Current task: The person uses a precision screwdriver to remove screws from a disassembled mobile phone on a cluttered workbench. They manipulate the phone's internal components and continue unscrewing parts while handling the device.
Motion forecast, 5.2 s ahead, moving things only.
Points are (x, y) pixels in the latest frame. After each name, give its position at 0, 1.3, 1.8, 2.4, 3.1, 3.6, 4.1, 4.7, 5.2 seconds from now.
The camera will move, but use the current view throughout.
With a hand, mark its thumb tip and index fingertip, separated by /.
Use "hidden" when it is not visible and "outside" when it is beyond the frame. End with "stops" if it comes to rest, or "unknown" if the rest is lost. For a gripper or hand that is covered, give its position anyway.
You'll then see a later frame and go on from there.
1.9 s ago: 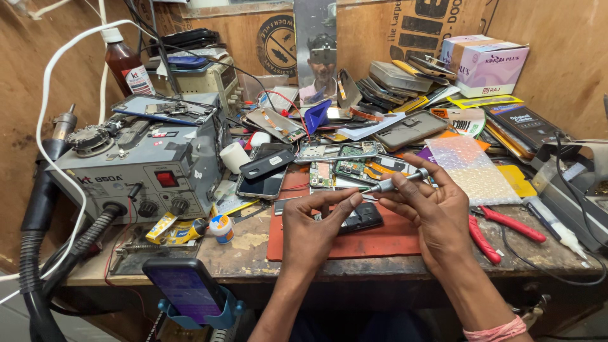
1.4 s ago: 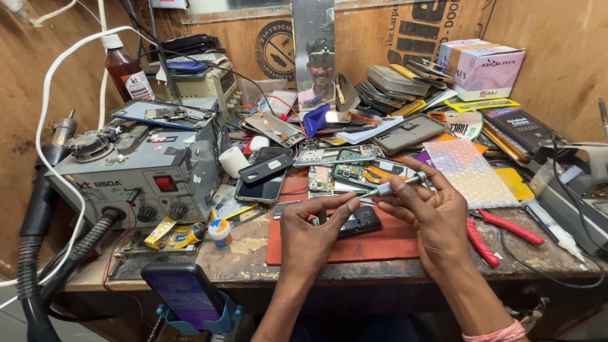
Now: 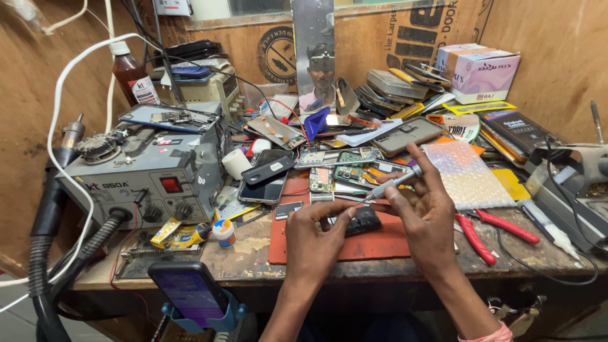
silver precision screwdriver: (388, 187) (371, 196) (367, 200) (356, 210) (352, 205) (360, 205) stops
small black phone with open back: (354, 223) (342, 224) (342, 225) (338, 232) stops
left hand: (353, 210)/(354, 202) (333, 240)/(336, 233) (334, 239)/(337, 233) (334, 245)/(338, 236) stops
right hand: (390, 189)/(411, 143) (363, 207)/(374, 165) (360, 214)/(367, 170) (345, 219)/(351, 178) (346, 212)/(347, 171) (347, 213)/(352, 171) (353, 215)/(351, 173) (351, 217)/(349, 179) (349, 210)/(351, 175)

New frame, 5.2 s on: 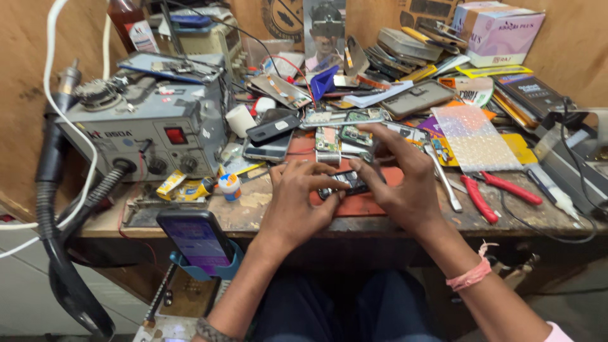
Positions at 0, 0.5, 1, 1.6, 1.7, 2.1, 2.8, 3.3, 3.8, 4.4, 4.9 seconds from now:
silver precision screwdriver: (367, 157) (362, 157) (369, 157) (362, 154) (363, 154) (360, 153) (357, 151) (361, 151) (368, 154) (330, 151) (333, 154)
left hand: (341, 197)/(345, 189) (339, 196)/(344, 189) (343, 195)/(338, 177) (344, 195)/(338, 181) (345, 194)/(339, 180) (344, 194)/(338, 182) (343, 194)/(337, 182) (343, 194)/(336, 177) (260, 160)/(276, 150) (267, 163)/(277, 153) (292, 184)/(294, 158)
right hand: (359, 162)/(363, 126) (345, 154)/(351, 124) (360, 165)/(361, 126) (348, 163)/(349, 122) (346, 162)/(349, 122) (355, 163)/(347, 121) (349, 161)/(344, 118) (348, 159)/(349, 121) (357, 162)/(364, 115) (328, 154)/(342, 109) (335, 153)/(350, 114)

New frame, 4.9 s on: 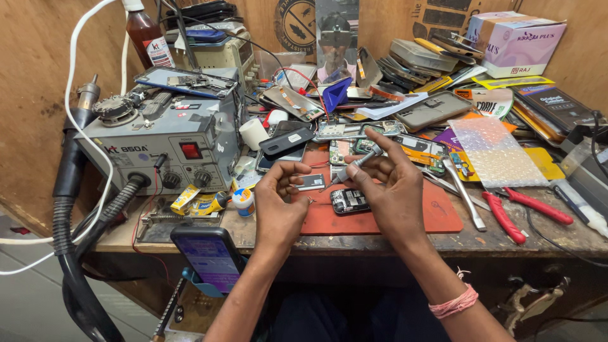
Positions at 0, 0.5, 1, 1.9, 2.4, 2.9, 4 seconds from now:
silver precision screwdriver: (350, 170) (347, 171) (344, 173) (342, 175) (343, 172) (329, 178) (372, 159)
left hand: (306, 199)/(309, 173) (308, 199)/(309, 174) (309, 200)/(310, 176) (301, 192)/(308, 175) (289, 182)/(300, 173) (292, 178)/(300, 171) (330, 189)/(324, 177)
right hand: (351, 169)/(367, 130) (347, 172)/(362, 130) (344, 174)/(357, 132) (342, 176)/(354, 133) (346, 172)/(358, 132) (331, 181)/(337, 137) (378, 153)/(398, 126)

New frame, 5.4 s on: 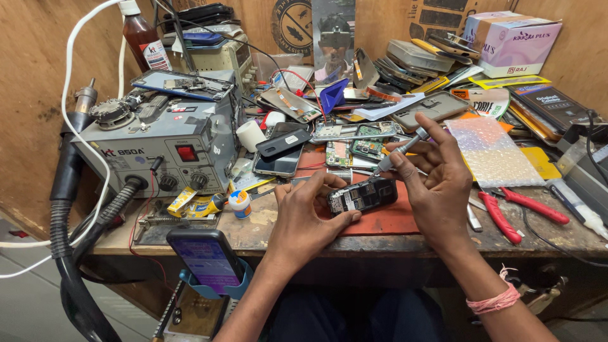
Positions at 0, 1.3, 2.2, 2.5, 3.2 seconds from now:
silver precision screwdriver: (392, 160) (386, 166) (392, 173) stops
right hand: (395, 157)/(417, 114) (371, 177)/(391, 136) (377, 178)/(394, 148) (382, 183)/(396, 141) (377, 177)/(395, 141)

